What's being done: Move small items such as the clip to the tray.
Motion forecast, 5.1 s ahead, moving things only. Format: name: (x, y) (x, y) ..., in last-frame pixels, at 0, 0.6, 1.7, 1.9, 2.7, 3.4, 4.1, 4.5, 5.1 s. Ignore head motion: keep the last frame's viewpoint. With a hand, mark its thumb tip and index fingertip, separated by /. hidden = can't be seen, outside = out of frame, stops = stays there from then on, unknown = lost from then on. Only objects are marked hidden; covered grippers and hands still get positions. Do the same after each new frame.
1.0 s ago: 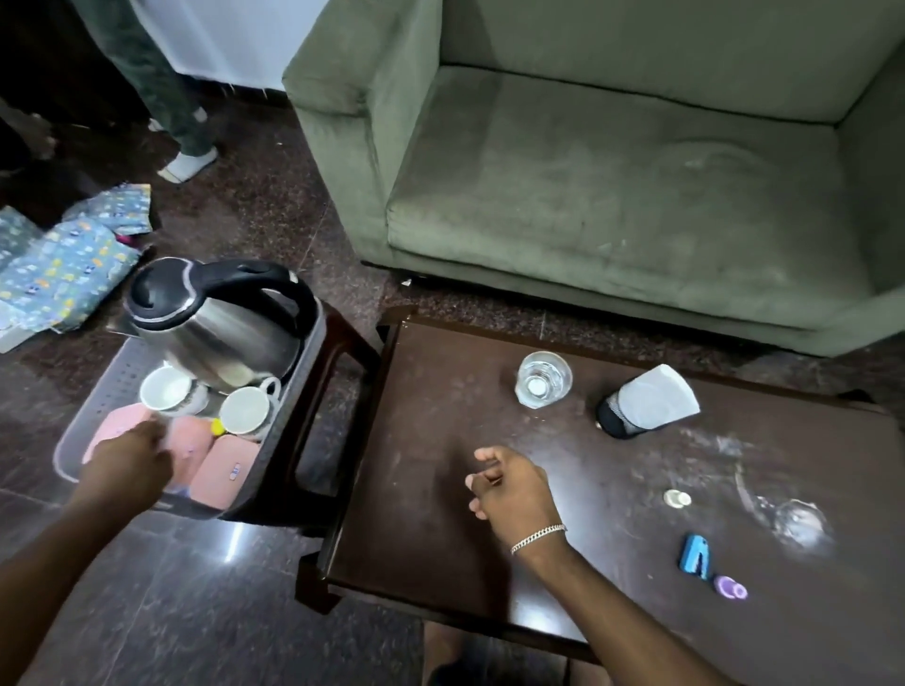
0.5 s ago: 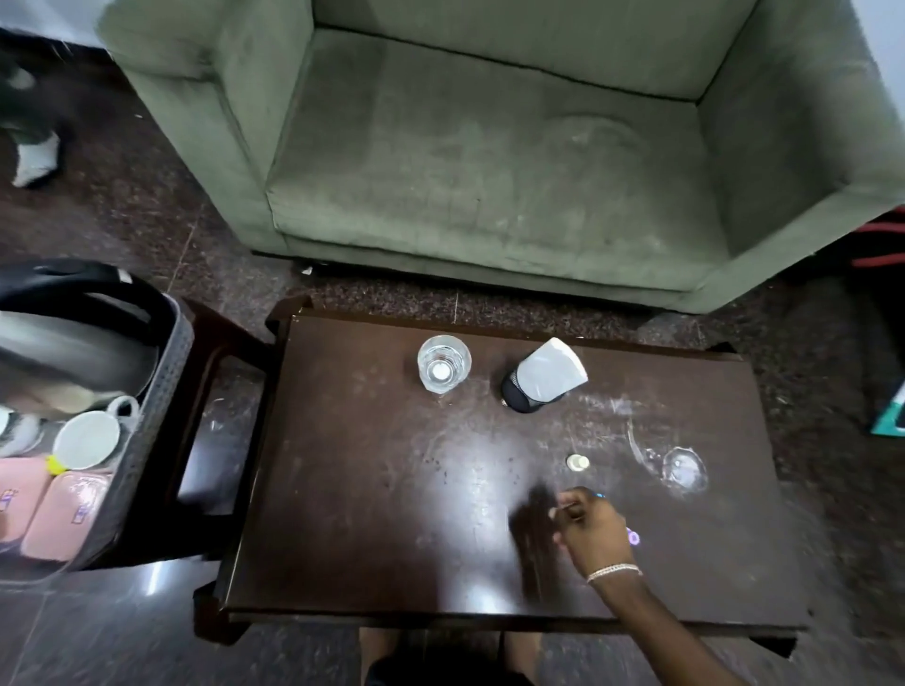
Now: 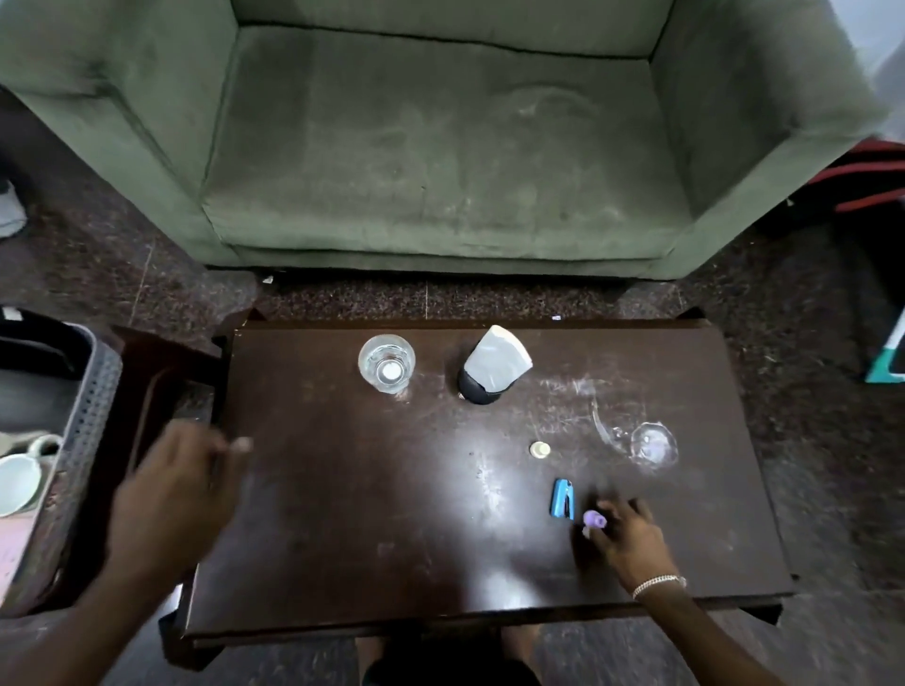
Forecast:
small purple bottle: (594, 521) (598, 513) (310, 450) (140, 468) outside (8, 558) stops
small cream bottle: (540, 450) (540, 450) (222, 467) (19, 515) outside stops
blue clip: (563, 498) (563, 498) (563, 498) (563, 498) (563, 498) (563, 498) (563, 497) (553, 491) (335, 463)

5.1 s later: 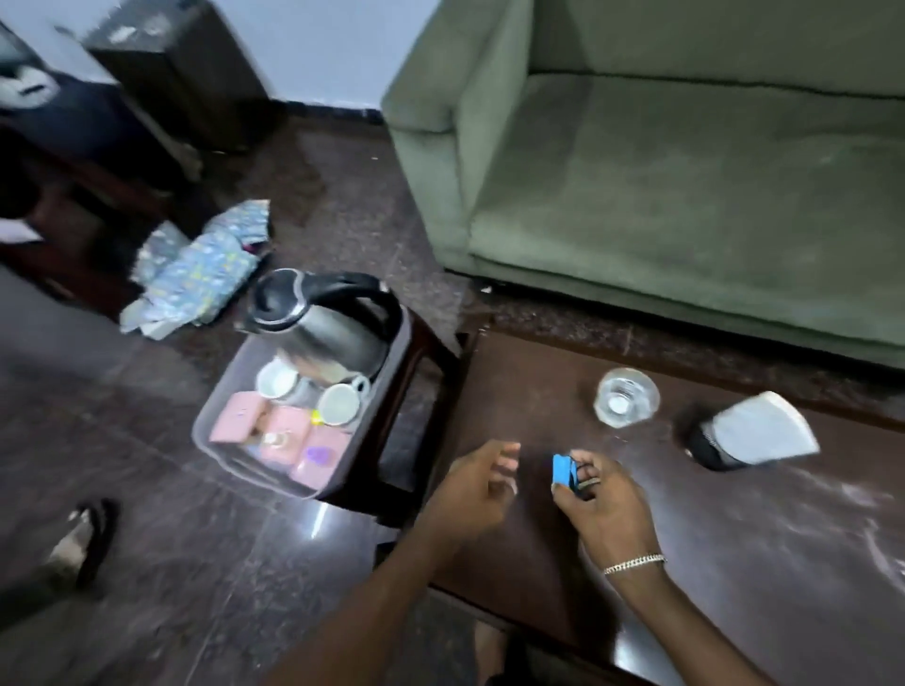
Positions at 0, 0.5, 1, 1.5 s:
blue clip: (564, 471) (320, 424) (256, 415) (260, 428)
left hand: (506, 482)/(517, 447) (274, 440)/(271, 418) (261, 443)/(257, 438) (255, 447)/(248, 445)
right hand: (555, 491)/(569, 461) (314, 445)/(316, 413) (262, 424)/(260, 402) (265, 432)/(261, 410)

